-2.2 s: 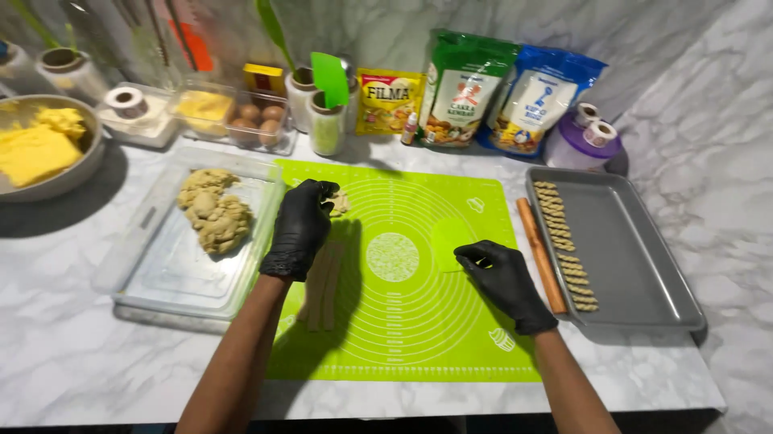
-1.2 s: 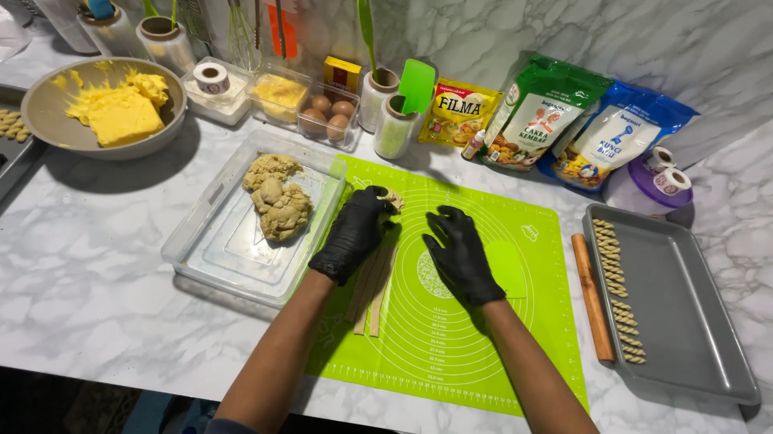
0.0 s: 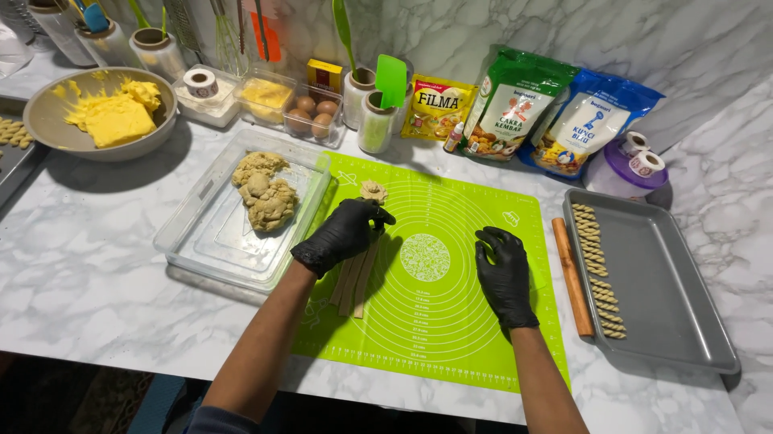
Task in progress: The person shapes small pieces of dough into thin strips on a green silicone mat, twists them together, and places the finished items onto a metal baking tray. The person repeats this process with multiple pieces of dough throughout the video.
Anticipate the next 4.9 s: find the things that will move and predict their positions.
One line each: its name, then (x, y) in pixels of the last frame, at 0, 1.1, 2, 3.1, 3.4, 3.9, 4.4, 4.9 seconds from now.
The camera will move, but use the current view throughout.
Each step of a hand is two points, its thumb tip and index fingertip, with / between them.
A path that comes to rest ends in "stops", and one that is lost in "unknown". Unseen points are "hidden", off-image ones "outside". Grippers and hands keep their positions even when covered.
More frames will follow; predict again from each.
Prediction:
dough strip: (365, 275) (409, 255) (446, 261) (433, 260) (434, 259) (432, 259) (430, 258) (443, 263)
left hand: (385, 228)/(388, 224) (401, 215)/(406, 207) (408, 247)/(410, 240) (391, 247)/(391, 246) (393, 250)/(388, 239) (406, 267)/(404, 252) (410, 270)/(410, 252) (420, 277)/(420, 251)
right hand: (479, 245)/(477, 234) (418, 296)/(414, 279) (479, 264)/(477, 257) (405, 253)/(406, 248) (406, 255)/(404, 254) (420, 256)/(415, 248) (431, 263)/(432, 251) (435, 265)/(433, 258)

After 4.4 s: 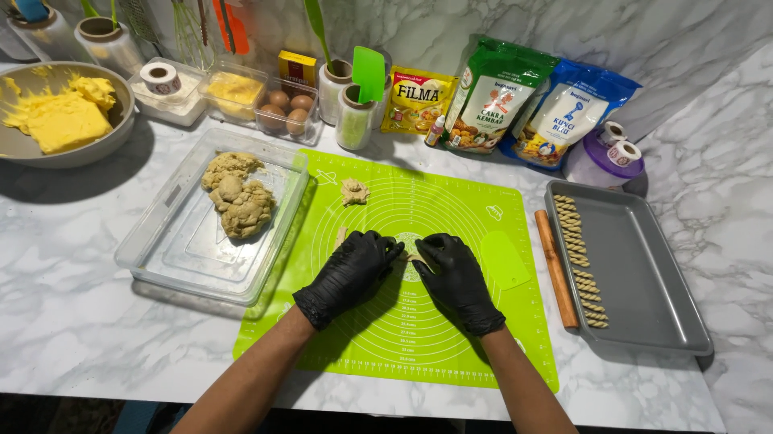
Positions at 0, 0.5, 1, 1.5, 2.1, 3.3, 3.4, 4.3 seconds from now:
left hand: (394, 270)/(394, 251) (406, 277)/(404, 250) (415, 277)/(418, 268) (432, 278)/(433, 262) (441, 284)/(448, 259) (459, 310)/(468, 266) (460, 311)/(468, 266) (425, 306)/(434, 260)
right hand: (416, 261)/(416, 249) (421, 264)/(418, 256) (431, 267)/(429, 260) (441, 266)/(442, 261) (455, 268)/(455, 263) (472, 277)/(471, 270) (475, 281)/(471, 273) (420, 299)/(432, 259)

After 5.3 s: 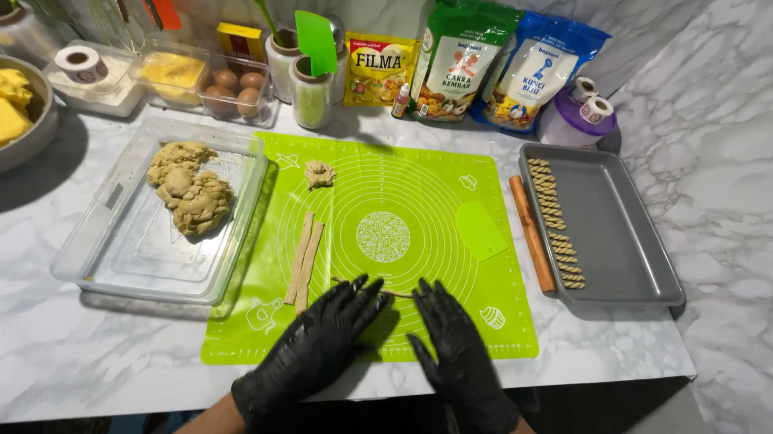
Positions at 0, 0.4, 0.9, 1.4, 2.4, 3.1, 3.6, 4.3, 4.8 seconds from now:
dough strip: (389, 292) (396, 294) (394, 283) (396, 283) (389, 282) (395, 282) (416, 232) (415, 268) (413, 287)
green plastic dough scraper: (481, 230) (481, 230) (481, 230) (482, 219) (482, 197) (487, 206) stops
left hand: (363, 343)/(389, 295) (347, 284)/(358, 282) (361, 272)/(362, 266) (360, 283)/(357, 273) (354, 277)/(360, 263) (346, 271)/(348, 268) (408, 253)/(405, 209) (405, 338)/(406, 275) (378, 356)/(383, 290)
right hand: (408, 335)/(413, 293) (429, 300)/(433, 286) (425, 218)/(422, 210) (462, 224)/(494, 209) (480, 198)/(477, 173) (440, 290)/(439, 277) (425, 240)/(439, 208) (416, 318)/(424, 270) (433, 340)/(453, 288)

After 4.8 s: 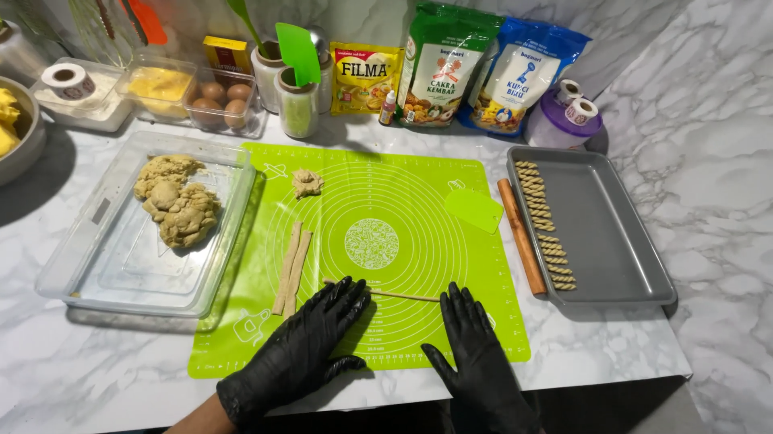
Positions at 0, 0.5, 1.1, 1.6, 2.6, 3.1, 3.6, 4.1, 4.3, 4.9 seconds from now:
dough strip: (401, 295) (407, 269) (406, 256) (402, 276) (397, 295) (407, 304) (395, 301) (387, 290) (387, 290) (389, 281)
left hand: (368, 367)/(370, 300) (342, 262)/(349, 260) (363, 284)/(358, 234) (354, 310)/(348, 257) (322, 265)/(331, 276) (331, 284)/(338, 288) (372, 279)/(380, 268) (372, 275)/(379, 263) (374, 270)/(377, 262) (390, 266)/(388, 257)
right hand: (424, 348)/(442, 295) (467, 277)/(468, 268) (440, 293)/(459, 251) (433, 313)/(460, 264) (448, 336)/(447, 314) (473, 320)/(468, 307) (402, 283)/(400, 267) (384, 274)/(377, 241) (385, 277)/(375, 234) (392, 286)/(396, 235)

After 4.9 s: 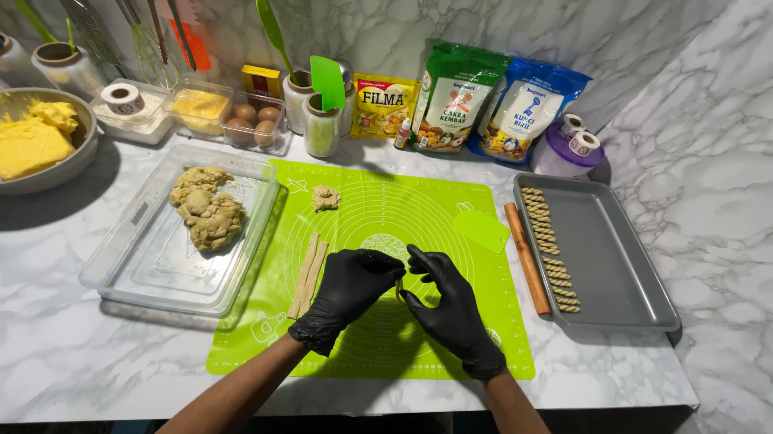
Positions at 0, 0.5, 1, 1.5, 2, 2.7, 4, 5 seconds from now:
dough strip: (400, 289) (426, 275) (415, 276) (406, 279) (404, 287) (405, 287) (401, 278) (401, 263)
left hand: (401, 275)/(400, 266) (417, 249)/(417, 243) (407, 255)/(407, 251) (395, 257)/(396, 250) (376, 290)/(373, 286) (376, 285)/(383, 279) (385, 304)/(387, 288) (367, 283)/(381, 271)
right hand: (403, 294)/(409, 245) (412, 296)/(434, 261) (411, 304)/(426, 288) (425, 291)/(427, 283) (419, 283)/(418, 275) (423, 296)/(424, 280) (413, 270)/(397, 241) (424, 269)/(411, 237)

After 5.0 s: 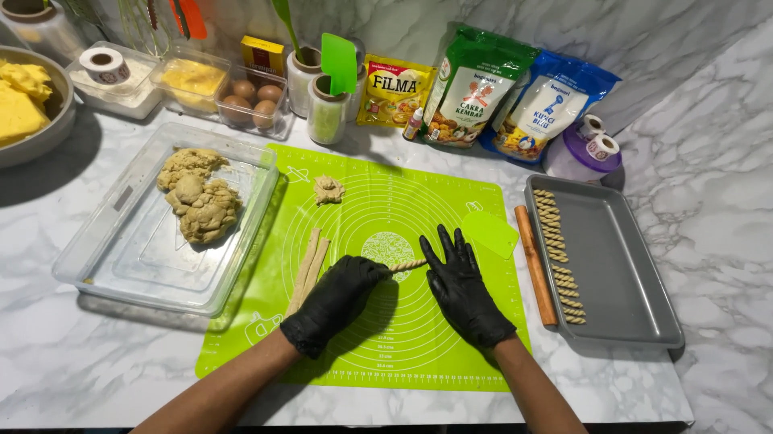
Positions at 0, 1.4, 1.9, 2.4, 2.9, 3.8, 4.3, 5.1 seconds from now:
dough strip: (406, 266) (407, 258) (410, 258) (413, 257) (417, 254) (401, 259) stops
green plastic dough scraper: (490, 234) (490, 234) (490, 234) (486, 230) (466, 248) (447, 273) (391, 259) hidden
left hand: (369, 285)/(384, 273) (376, 278)/(386, 263) (372, 283)/(401, 256) (404, 278)/(410, 254) (422, 275)/(418, 256) (382, 271)/(377, 256) (374, 265)/(371, 262) (381, 266)/(375, 258)
right hand: (431, 275)/(419, 240) (463, 245)/(453, 226) (452, 273)/(421, 251) (472, 236)/(496, 213) (451, 252)/(477, 231) (446, 284)/(434, 255) (392, 265)/(390, 242) (430, 257)/(429, 253)

